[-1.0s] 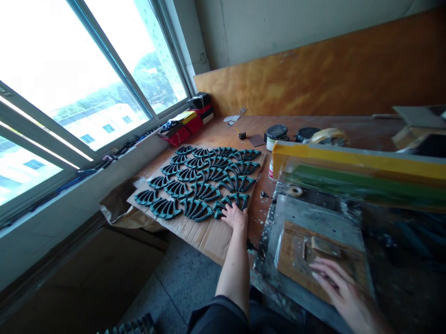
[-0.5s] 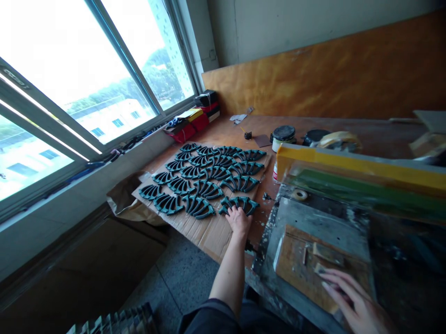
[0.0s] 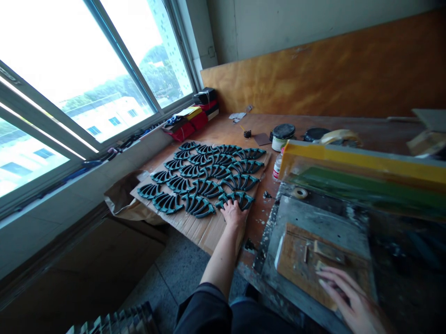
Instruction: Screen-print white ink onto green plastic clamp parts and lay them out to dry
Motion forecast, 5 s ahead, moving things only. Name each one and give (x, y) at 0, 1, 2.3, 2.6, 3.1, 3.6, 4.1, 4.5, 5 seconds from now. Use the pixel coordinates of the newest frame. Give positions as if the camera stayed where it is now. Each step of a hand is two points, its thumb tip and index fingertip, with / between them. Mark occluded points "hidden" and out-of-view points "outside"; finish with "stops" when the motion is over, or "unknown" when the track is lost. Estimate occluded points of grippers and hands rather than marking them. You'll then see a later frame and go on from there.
hinged screen-printing frame: (366, 176) (366, 176) (366, 176) (366, 176) (366, 176) (366, 176) (366, 176) (366, 176) (404, 222)
green plastic clamp part: hidden hidden hidden hidden hidden hidden hidden (373, 277) (329, 262)
left hand: (247, 211)/(238, 205) (224, 213)/(224, 207) unknown
right hand: (325, 286)/(318, 277) (322, 287)/(315, 279) outside unknown

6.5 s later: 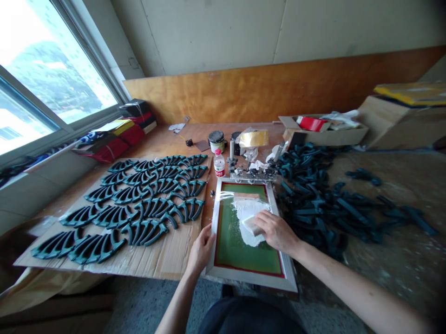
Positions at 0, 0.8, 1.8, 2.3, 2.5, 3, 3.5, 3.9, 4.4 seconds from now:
hinged screen-printing frame: (248, 231) (268, 168) (263, 162) (268, 159) (262, 180) (248, 229) (249, 230) (249, 231) (271, 168)
small squeegee: (254, 224) hidden hidden hidden hidden (255, 199) (263, 225) (261, 215) hidden
green plastic clamp part: hidden (260, 228) hidden hidden hidden (187, 246) stops
left hand: (213, 234)/(212, 226) (197, 171)/(210, 171) unknown
right hand: (265, 228)/(256, 230) (270, 214)/(276, 214) unknown

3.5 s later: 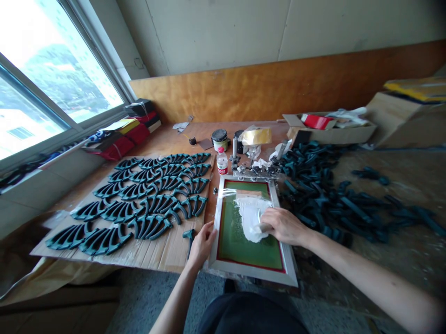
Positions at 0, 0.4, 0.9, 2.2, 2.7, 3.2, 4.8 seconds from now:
hinged screen-printing frame: (251, 227) (251, 228) (274, 165) (275, 156) (275, 156) (259, 222) (275, 180)
small squeegee: (265, 221) (263, 211) hidden hidden hidden (259, 180) (259, 180)
green plastic clamp part: hidden hidden (262, 225) (180, 241) (182, 245) stops
green plastic clamp part: hidden hidden hidden (280, 214) (258, 223) hidden (261, 225)
left hand: (215, 230)/(214, 224) (216, 229)/(213, 221) (201, 163)/(213, 166) (181, 246)/(184, 249) (191, 210)/(194, 210) (204, 205)/(213, 206) (196, 169)/(212, 170)
right hand: (269, 228)/(265, 233) (262, 217)/(255, 212) (273, 210)/(279, 213) (281, 216)/(278, 209) (260, 225)/(257, 217) unknown

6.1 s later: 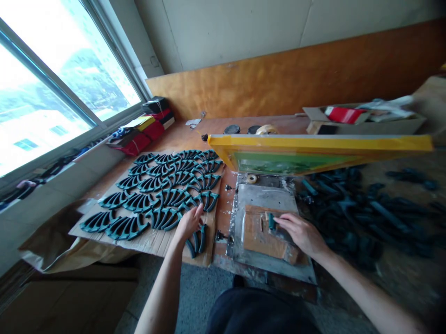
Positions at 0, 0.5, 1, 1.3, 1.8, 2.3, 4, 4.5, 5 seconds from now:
hinged screen-printing frame: (300, 154) (273, 225) (263, 227) (263, 227) (266, 229) (291, 155) (294, 168) (263, 227) (262, 226)
small squeegee: (275, 179) (275, 179) (271, 227) (277, 224) (275, 192) hidden (279, 152) (273, 199) (279, 223)
green plastic clamp part: (277, 222) hidden hidden hidden hidden (276, 223) (181, 244) stops
left hand: (202, 204)/(204, 212) (218, 202)/(226, 204) (226, 225)/(225, 218) (226, 225)/(226, 219) (225, 218)/(224, 211) (220, 166)/(228, 166) (210, 160)/(229, 172) (228, 225)/(226, 217) (227, 225)/(227, 219)
right hand: (287, 223)/(275, 219) (308, 206)/(304, 205) (282, 228)/(278, 233) (282, 229)/(277, 233) (275, 193)/(271, 177) (282, 223)/(287, 226) (270, 230)/(265, 219) (272, 202)/(271, 196) (282, 229)/(277, 233)

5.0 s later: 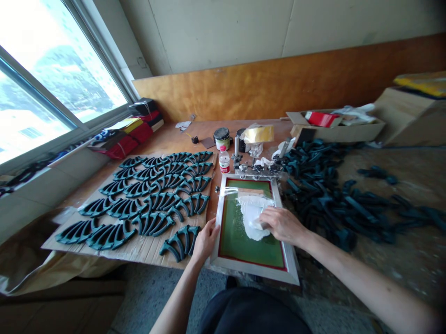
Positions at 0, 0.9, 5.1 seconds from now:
hinged screen-printing frame: (252, 225) (278, 169) (187, 157)
small squeegee: (263, 220) (263, 154) (263, 154)
left hand: (217, 226)/(217, 220) (202, 164)/(215, 166) (72, 254)/(74, 253)
right hand: (269, 226)/(265, 231) (277, 207)/(284, 212) (213, 203)/(216, 205)

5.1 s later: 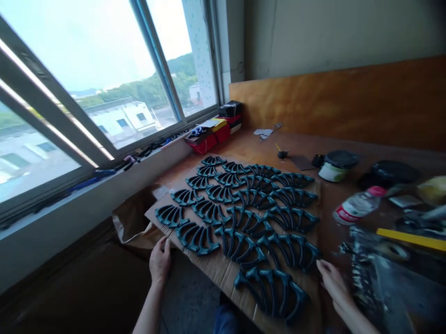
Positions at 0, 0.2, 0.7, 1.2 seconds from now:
left hand: (168, 239)/(167, 237) (165, 203)/(164, 203) (266, 248)/(272, 252) (287, 259)/(288, 261)

